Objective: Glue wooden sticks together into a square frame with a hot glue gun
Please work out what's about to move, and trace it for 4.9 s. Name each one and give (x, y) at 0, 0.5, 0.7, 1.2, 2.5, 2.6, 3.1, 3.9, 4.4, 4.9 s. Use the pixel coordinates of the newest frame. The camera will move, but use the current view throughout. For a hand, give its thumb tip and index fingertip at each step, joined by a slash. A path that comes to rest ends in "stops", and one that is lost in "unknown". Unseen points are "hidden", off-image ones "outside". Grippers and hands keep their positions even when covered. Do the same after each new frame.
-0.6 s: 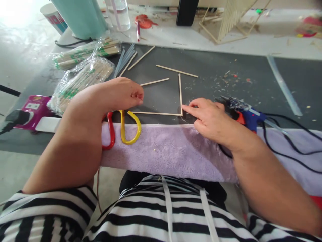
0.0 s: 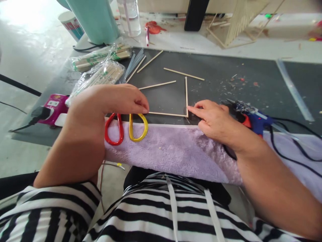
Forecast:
left hand: (144, 110)/(142, 114) (146, 117)/(138, 121) (149, 109)/(146, 113) (166, 106)/(166, 109) (178, 111)/(175, 115) (178, 111)/(175, 115) (179, 111)/(175, 115) (179, 111)/(176, 115) (149, 88)/(144, 92) (162, 109)/(163, 113)
right hand: (201, 120)/(185, 110) (199, 119)/(184, 109) (200, 119)/(184, 109) (204, 117)/(185, 109) (200, 119)/(187, 116) stops

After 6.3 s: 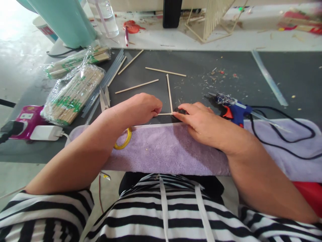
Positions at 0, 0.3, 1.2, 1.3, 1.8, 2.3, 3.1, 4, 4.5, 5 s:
right hand: (188, 122)/(172, 115) (187, 122)/(172, 116) (185, 123)/(173, 118) (185, 123)/(172, 117) (185, 122)/(173, 118) (184, 123)/(172, 117) (184, 122)/(172, 118) (206, 119)/(190, 114) (242, 117)/(246, 128) (239, 119)/(241, 121)

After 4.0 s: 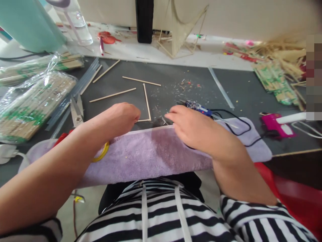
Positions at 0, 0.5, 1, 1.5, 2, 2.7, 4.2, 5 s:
blue hot glue gun: (200, 111) (201, 115) (202, 111) (216, 81) (201, 90) (177, 112) stops
right hand: (177, 124)/(165, 120) (205, 120)/(209, 128) (202, 122)/(204, 123) (205, 105)/(203, 96) (192, 112)/(189, 107) (176, 125)/(172, 121) (176, 124)/(174, 121) (176, 123)/(174, 119)

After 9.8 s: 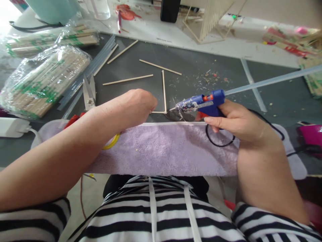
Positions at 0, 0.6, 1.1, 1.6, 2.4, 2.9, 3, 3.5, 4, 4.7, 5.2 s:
blue hot glue gun: (206, 104) (202, 102) (204, 103) (200, 103) (204, 104) (201, 102) (204, 101) (203, 103) (202, 104) (204, 103) (201, 102)

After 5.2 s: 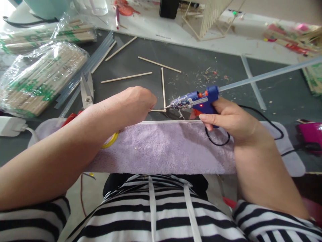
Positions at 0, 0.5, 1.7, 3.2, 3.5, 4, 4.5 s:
blue hot glue gun: (201, 100) (201, 101) (206, 100) (226, 117) stops

